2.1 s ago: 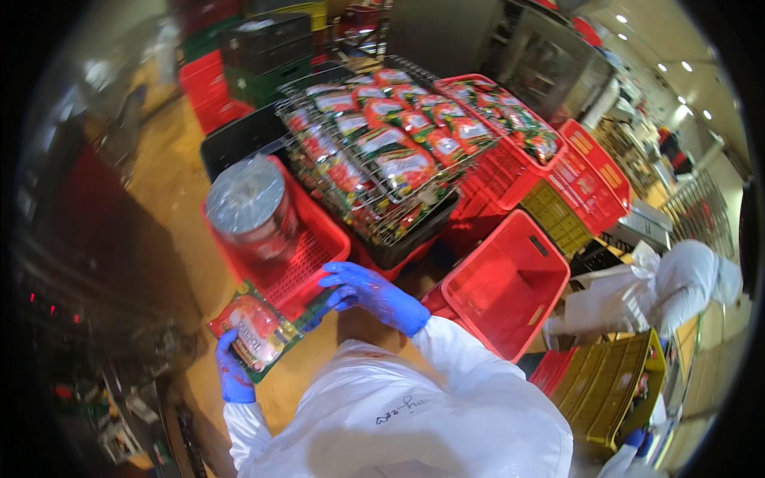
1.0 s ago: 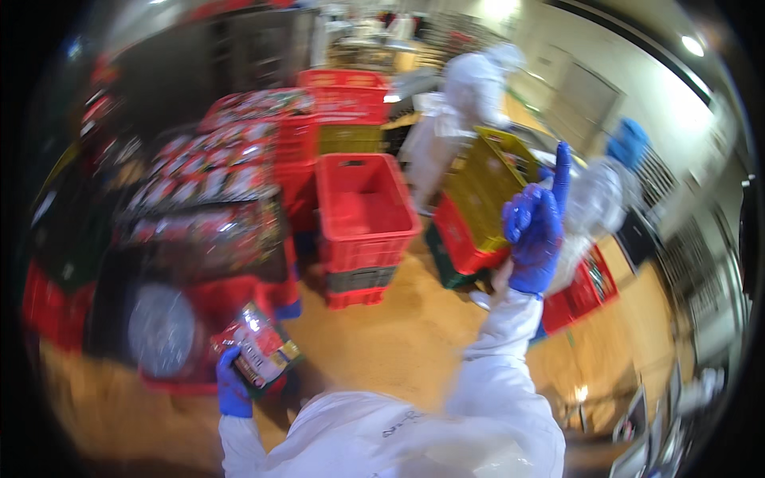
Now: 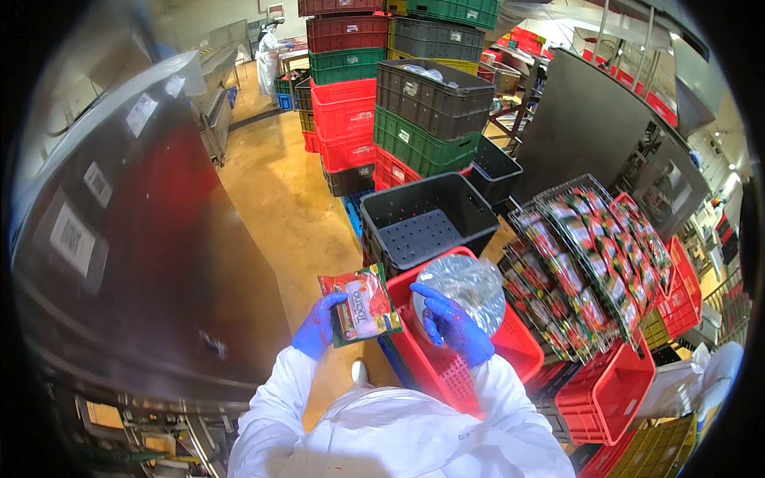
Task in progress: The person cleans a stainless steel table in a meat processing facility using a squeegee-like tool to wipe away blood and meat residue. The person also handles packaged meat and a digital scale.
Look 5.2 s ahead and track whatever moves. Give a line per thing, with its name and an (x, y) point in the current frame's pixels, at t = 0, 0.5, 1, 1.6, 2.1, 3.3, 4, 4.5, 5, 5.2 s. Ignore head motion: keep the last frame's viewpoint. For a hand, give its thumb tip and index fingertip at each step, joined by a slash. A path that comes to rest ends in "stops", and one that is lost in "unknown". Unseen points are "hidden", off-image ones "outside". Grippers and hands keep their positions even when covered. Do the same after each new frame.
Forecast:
red and green tocino packet: (360, 306) (315, 200) (273, 138) (266, 111) (266, 97) (258, 73) (242, 76) (243, 67) (238, 70) (244, 65)
left hand: (343, 296)/(356, 289) (299, 191)/(313, 188) (263, 134)/(271, 134) (260, 103)/(268, 110) (259, 95)/(266, 101) (258, 71)/(259, 72) (240, 74)/(240, 75) (241, 65)/(242, 67) (235, 68)/(234, 70) (242, 63)/(243, 64)
right hand: (431, 302)/(415, 289) (383, 204)/(373, 204) (300, 132)/(295, 139) (273, 110)/(272, 116) (266, 95)/(266, 99) (262, 71)/(261, 76) (256, 64)/(256, 68) (254, 61)/(252, 64) (249, 62)/(249, 63) (260, 59)/(260, 60)

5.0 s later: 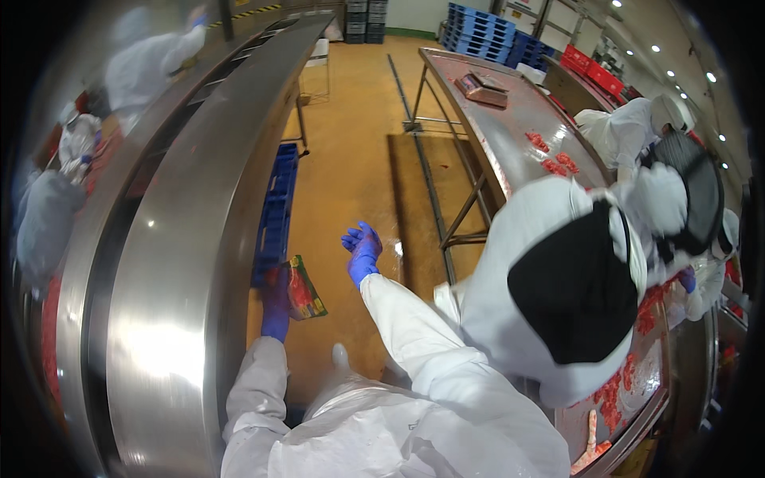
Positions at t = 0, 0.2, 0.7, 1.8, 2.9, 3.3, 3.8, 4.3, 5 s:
red and green tocino packet: (299, 290) (328, 212) (357, 144) (418, 70) (478, 80) (485, 80) (491, 88) (485, 99) (500, 57)
small metal scissors: hidden hidden hidden hidden (488, 72) (486, 77) (477, 98) (500, 100) (495, 90)
left hand: (277, 270)/(276, 270) (320, 197)/(323, 196) (353, 137)/(357, 133) (420, 65)/(420, 69) (474, 78)/(484, 75) (489, 77)/(492, 78) (492, 88)/(498, 87) (483, 96)/(488, 100) (496, 61)/(495, 58)
right hand: (364, 222)/(360, 222) (414, 190)/(411, 189) (417, 138)/(414, 142) (490, 84)/(496, 89) (484, 69)/(485, 75) (482, 74)/(486, 80) (476, 96)/(483, 103) (490, 98)/(491, 100) (492, 87)/(491, 92)

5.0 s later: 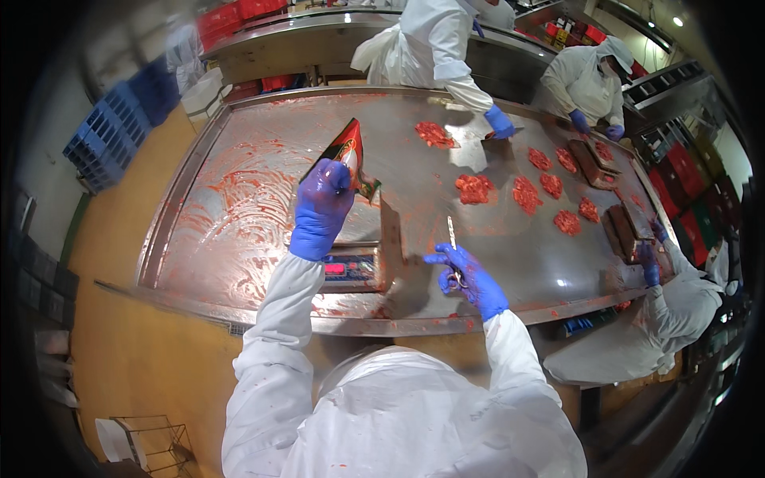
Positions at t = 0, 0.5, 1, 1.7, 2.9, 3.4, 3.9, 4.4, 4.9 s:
red and green tocino packet: (344, 165) (318, 202) (328, 185) (292, 151) (293, 163) (299, 163) (368, 200) (468, 259) (468, 259)
small metal scissors: (453, 245) (409, 246) (378, 226) (351, 198) hidden hidden (432, 223) (531, 269) hidden
portion of red marinated meat: hidden hidden (338, 209) (310, 213) (310, 213) (310, 213) (310, 213) (310, 213) (329, 218)
left hand: (348, 183)/(346, 182) (317, 192)/(310, 185) (323, 166)/(318, 166) (294, 122)/(292, 121) (289, 140)/(293, 140) (296, 141)/(300, 140) (358, 203)/(352, 184) (312, 261)/(316, 253) (304, 187)/(314, 186)
right hand: (450, 251)/(440, 254) (411, 243)/(396, 246) (388, 234)/(380, 235) (353, 200)/(349, 202) (344, 213)/(346, 213) (335, 190)/(336, 187) (432, 223)/(423, 218) (512, 271)/(514, 270) (363, 200)/(357, 197)

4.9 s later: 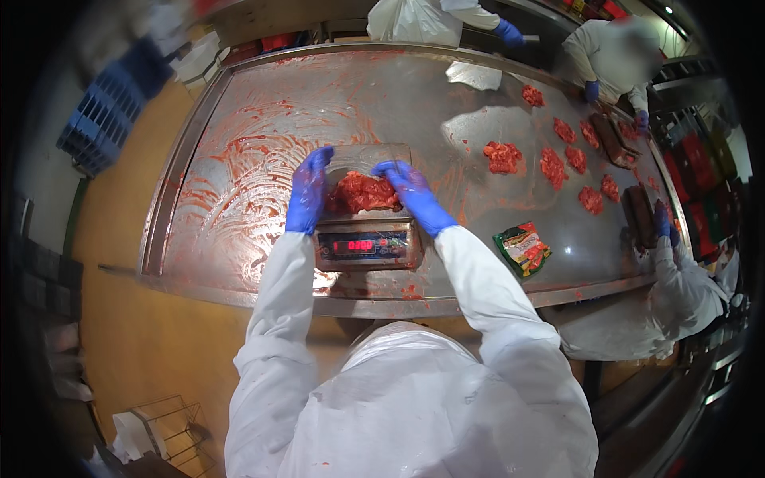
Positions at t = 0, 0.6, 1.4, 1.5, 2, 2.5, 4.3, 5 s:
red and green tocino packet: (522, 249) (522, 249) (522, 249) (522, 249) (522, 249) (522, 249) (579, 363) (629, 389)
small metal scissors: hidden hidden (462, 175) (437, 203) (429, 207) hidden hidden hidden
portion of red marinated meat: (363, 192) (467, 244) (438, 115) (438, 115) (438, 115) (438, 115) hidden hidden
left hand: (330, 155)/(339, 152) (433, 208)/(445, 185) (243, 221)/(249, 203) (255, 216)/(265, 199) (268, 226)/(276, 210) (284, 216)/(289, 197) (465, 249)/(449, 229) (614, 380)/(606, 383)
right hand: (396, 169)/(388, 164) (476, 225)/(470, 223) (467, 156)/(448, 157) (434, 183)/(420, 200) (428, 195)/(421, 186) (484, 200)/(517, 194) (578, 368)/(581, 360) (604, 397)/(614, 395)

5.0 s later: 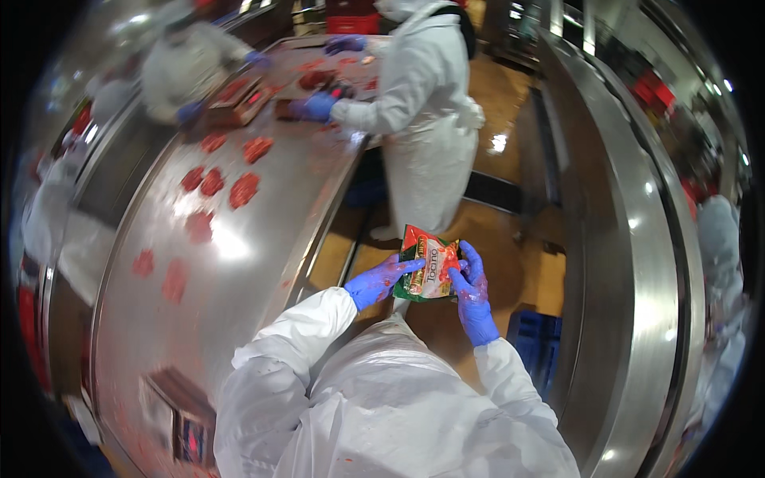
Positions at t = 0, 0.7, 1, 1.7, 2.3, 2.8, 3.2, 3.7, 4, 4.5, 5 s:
red and green tocino packet: (428, 265) (527, 188) (524, 125) (505, 75) (450, 40) (463, 29) (443, 29) (408, 15) (401, 19) (401, 19) hidden
left hand: (424, 258)/(433, 259) (520, 183)/(512, 192) (514, 131)/(506, 140) (501, 79)/(500, 83) (446, 38)/(442, 43) (456, 24)/(456, 28) (426, 24)/(425, 28) (396, 23)/(394, 28) (393, 19)/(391, 23) (396, 19)/(392, 24) (416, 22)/(414, 29)
right hand: (451, 270)/(465, 243) (531, 207)/(527, 208) (539, 176)/(538, 178) (536, 120)/(535, 125) (458, 40)/(451, 46) (469, 35)/(466, 37) (452, 31)/(451, 33) (417, 16)/(413, 19) (410, 19)/(407, 24) (417, 33)/(416, 33) (407, 39)/(403, 39)

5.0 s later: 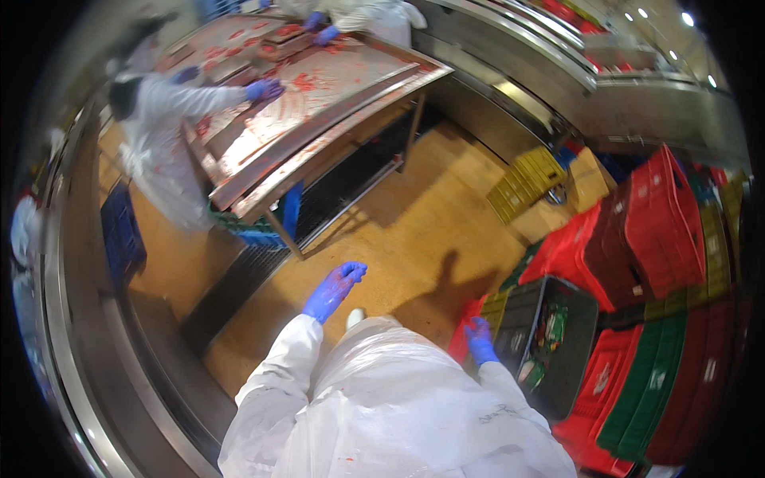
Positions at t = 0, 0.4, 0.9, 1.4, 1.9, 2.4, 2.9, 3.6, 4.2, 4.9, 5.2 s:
white hand squeegee: (261, 139) (261, 139) (261, 139) (294, 140) (181, 188) (126, 224) (115, 174) (137, 107) (166, 84) (161, 68) (166, 62)
left hand: (364, 271)/(365, 272) (226, 305)/(234, 302) (165, 278)/(171, 276) (145, 266)/(150, 265) (125, 254)/(132, 255) (120, 249)/(126, 250) (107, 189)/(114, 193) (127, 113)/(131, 115) (128, 102)/(134, 102) (128, 96)/(131, 97) (133, 85)/(136, 86)
right hand: (465, 327)/(473, 319) (335, 285)/(339, 278) (256, 147)/(262, 144) (286, 141)/(291, 134) (176, 192)/(178, 184) (121, 229)/(122, 222) (113, 177)/(117, 171) (134, 111)/(140, 105) (167, 85)/(168, 80) (159, 71)/(163, 67) (163, 65)/(168, 62)

